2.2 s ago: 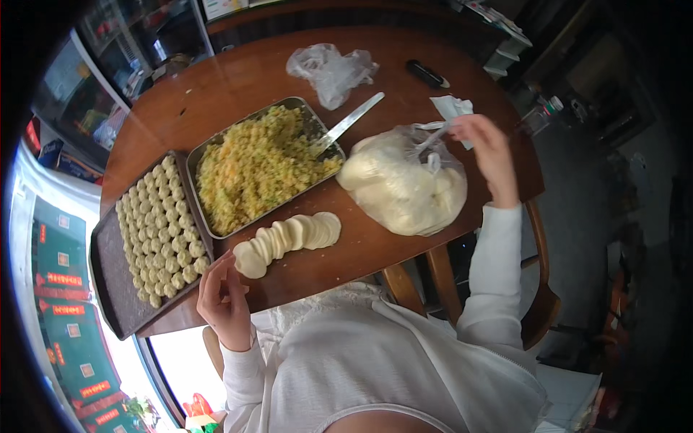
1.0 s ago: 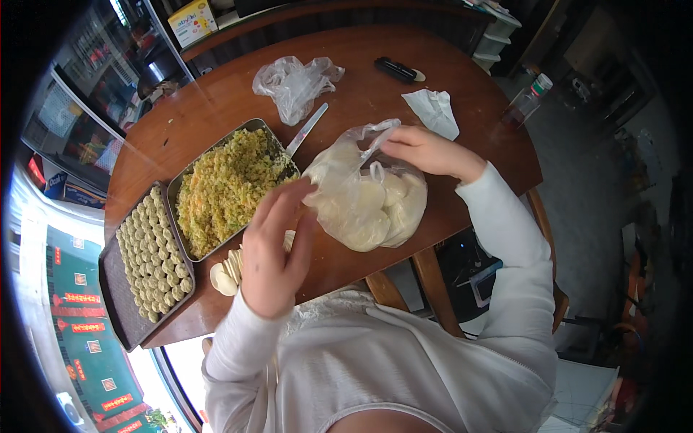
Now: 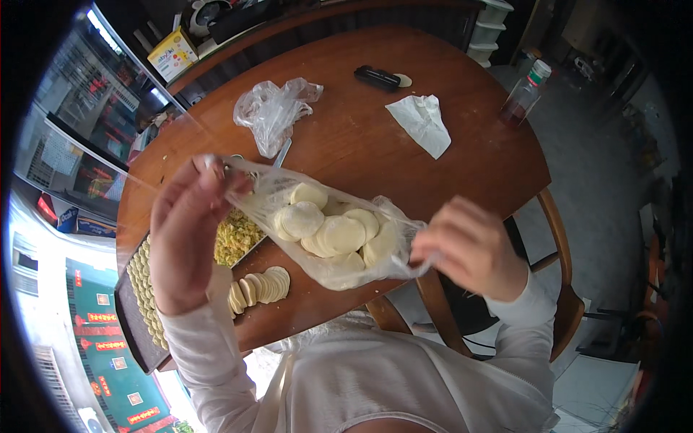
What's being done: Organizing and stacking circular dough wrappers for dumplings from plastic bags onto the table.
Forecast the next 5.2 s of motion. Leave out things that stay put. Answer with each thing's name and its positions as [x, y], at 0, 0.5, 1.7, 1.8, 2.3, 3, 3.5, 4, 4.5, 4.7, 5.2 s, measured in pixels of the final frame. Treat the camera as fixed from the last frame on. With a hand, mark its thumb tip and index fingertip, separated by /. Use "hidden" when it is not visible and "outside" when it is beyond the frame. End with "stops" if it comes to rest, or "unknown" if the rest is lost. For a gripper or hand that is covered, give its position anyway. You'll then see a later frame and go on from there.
large plastic handle bag of dough wrappers: [334, 233] [354, 128] [336, 113] [340, 109] [327, 106] [327, 106] [327, 106] [338, 102] [325, 93] [336, 140] [334, 195]
thin clear plastic bag: [279, 115] [279, 115] [279, 115] [275, 114] [274, 52] [330, 257] [325, 258] [301, 272] stops
left hand: [200, 168]/[228, 162] outside/[289, 2] [323, 71]/[313, 65] [300, 68]/[282, 54] [251, 66]/[252, 63] [317, 269]/[322, 252] [325, 293]/[304, 251] [307, 239]/[297, 219] [348, 132]/[342, 127] [320, 111]/[314, 109] [341, 284]/[328, 252]
right hand: [420, 253]/[421, 245] [315, 27]/[322, 24] [305, 58]/[302, 53] [317, 51]/[313, 46] [311, 97]/[324, 55] [383, 248]/[369, 252] [365, 246]/[363, 234] [344, 56]/[345, 41] [372, 111]/[365, 109] [339, 97]/[335, 93] [374, 200]/[367, 208]

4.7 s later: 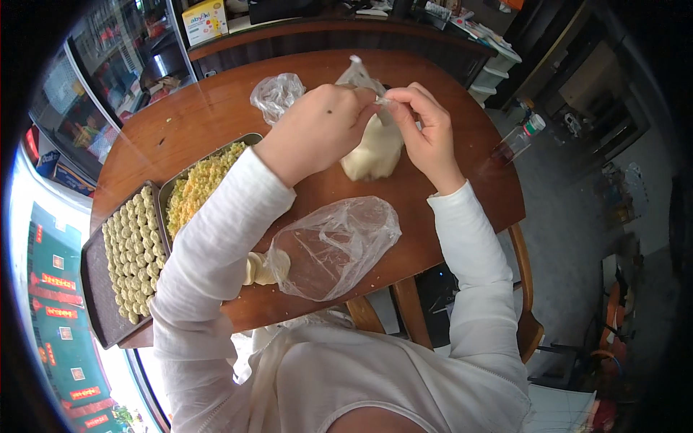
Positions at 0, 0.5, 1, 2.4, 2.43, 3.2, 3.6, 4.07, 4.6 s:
large plastic handle bag of dough wrappers: [372, 143] [357, 190] [358, 197] [361, 207] stops
thin clear plastic bag: [336, 247] [336, 247] [336, 247] [363, 306] [362, 303] [311, 316] [305, 299] [357, 298] [359, 306]
left hand: [371, 114]/[361, 111] [358, 269]/[351, 238] [366, 308]/[370, 267] [338, 312]/[336, 305] [337, 314]/[336, 308] [270, 326]/[258, 293] [269, 302]/[259, 273] [295, 307]/[311, 287] [320, 310]/[327, 290]
right hand: [388, 108]/[385, 104] [395, 200]/[385, 207] [380, 178]/[389, 177] [341, 328]/[336, 323] [343, 325]/[338, 318] [367, 355]/[371, 339] [329, 293]/[323, 256] [399, 264]/[399, 253] [357, 174]/[373, 173]

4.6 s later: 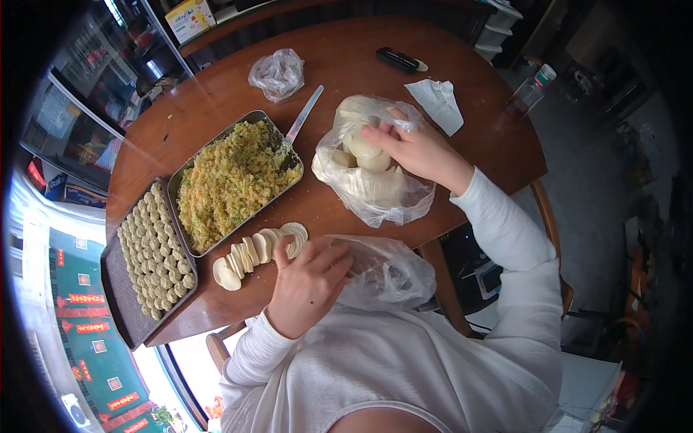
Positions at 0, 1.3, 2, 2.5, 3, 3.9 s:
thin clear plastic bag: [381, 273] [362, 230] [327, 230] stops
stack of round dough wrappers: [368, 143] [359, 138] [379, 137] [374, 154] [359, 149] [382, 105]
left hand: [342, 282]/[348, 260] [339, 242]/[313, 205] [331, 254]/[325, 238] [339, 269]/[334, 255] [333, 280]/[330, 266] [327, 291]/[334, 267]
right hand: [366, 135]/[383, 133] [361, 149]/[352, 124] [378, 128]/[373, 123] [366, 149]/[379, 158] [350, 163]/[370, 150] [375, 118]/[375, 94]

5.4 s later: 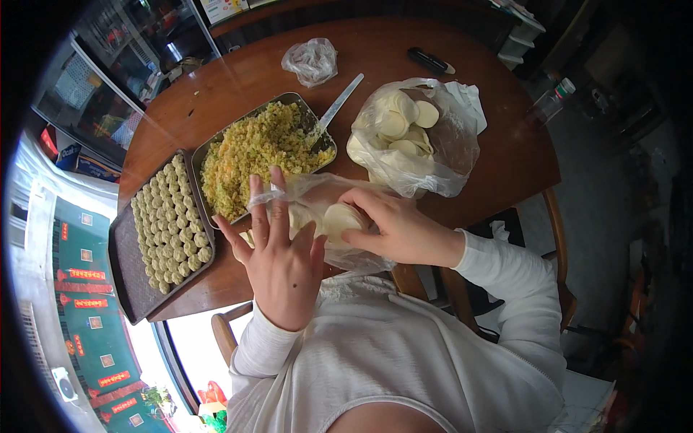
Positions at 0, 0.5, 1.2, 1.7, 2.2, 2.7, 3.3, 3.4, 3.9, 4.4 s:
thin clear plastic bag: [330, 216] [343, 238] [366, 221] [350, 214] stops
stack of round dough wrappers: [343, 223] [342, 204] stops
stack of round dough wrappers: [394, 110] [394, 110] [394, 110] [394, 110] [394, 104] [393, 103] [396, 91] [396, 89] [398, 79] [411, 127]
left hand: [317, 244]/[312, 234] [322, 273]/[314, 279] [368, 240]/[353, 216] [359, 241]/[344, 222] [393, 199]/[393, 151] [385, 229]/[380, 204] [364, 271]/[362, 256] [363, 275]/[361, 260] [356, 276]/[350, 261] [370, 281]/[356, 242]
right hand: [349, 235]/[346, 201] [347, 213]/[343, 184] [422, 121]/[415, 103] [409, 114]/[401, 99] [392, 97]/[390, 88] [386, 95]/[383, 81] [384, 105]/[386, 86] [384, 105]/[384, 92] [392, 94]/[392, 83] [415, 133]/[398, 121]

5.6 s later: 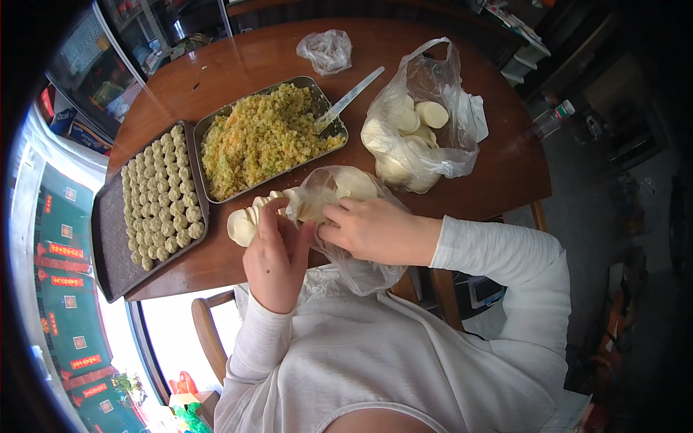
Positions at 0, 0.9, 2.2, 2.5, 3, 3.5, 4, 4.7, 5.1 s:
thin clear plastic bag: [346, 222] [345, 207] [363, 220] [364, 221] [355, 222] [358, 223] [357, 223] [362, 224] [350, 224]
stack of round dough wrappers: hidden hidden hidden hidden hidden hidden [407, 103] [453, 116] [372, 226]
left hand: [311, 225]/[286, 206] [263, 173]/[279, 181] [292, 216]/[291, 218] [301, 218]/[297, 223] [293, 222]/[290, 228] [295, 225]/[293, 228] [294, 228]/[291, 230] [303, 222]/[301, 219] [299, 210]/[302, 207]
right hand: [344, 243]/[334, 234] [332, 242]/[313, 233] [395, 95]/[398, 91] [392, 115]/[394, 102] [379, 103]/[383, 99] [390, 102]/[392, 94] [393, 99]/[394, 93] [448, 122]/[428, 111] [376, 239]/[363, 223]

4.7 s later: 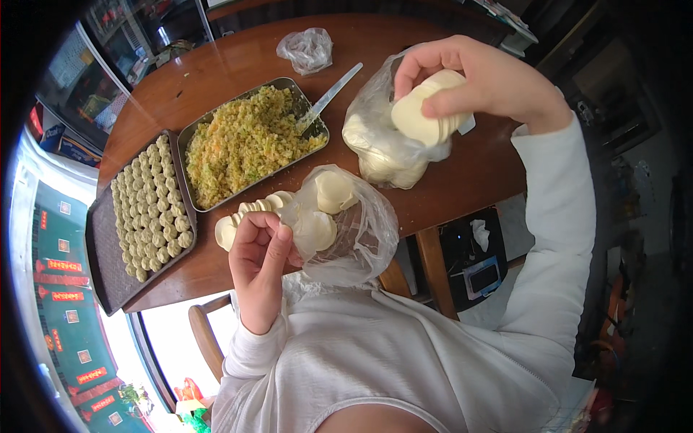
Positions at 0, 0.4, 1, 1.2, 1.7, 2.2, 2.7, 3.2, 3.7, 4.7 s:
thin clear plastic bag: [344, 225] [331, 226] [325, 217] [326, 217] [324, 218] [350, 220] [350, 210] [366, 214] [375, 217] [377, 228]
stack of round dough wrappers: [430, 109] [354, 228] [359, 240] [360, 243] [346, 243] [358, 240] stops
left hand: [285, 227]/[284, 223] [280, 215]/[283, 212] [268, 205]/[274, 202] [269, 203]/[275, 201] [257, 198]/[265, 196] [299, 210]/[303, 208] [377, 257]/[379, 230] [375, 259]/[376, 240] [377, 265]/[373, 250] [331, 210]/[338, 165]
right hand: [427, 116]/[406, 106] [361, 239]/[348, 223] [354, 247]/[343, 210] [370, 257]/[352, 208] [358, 258]/[346, 220] [390, 255]/[380, 221] [399, 242]/[407, 233] [429, 210]/[434, 203] [429, 118]/[408, 105] [464, 144]/[469, 111]

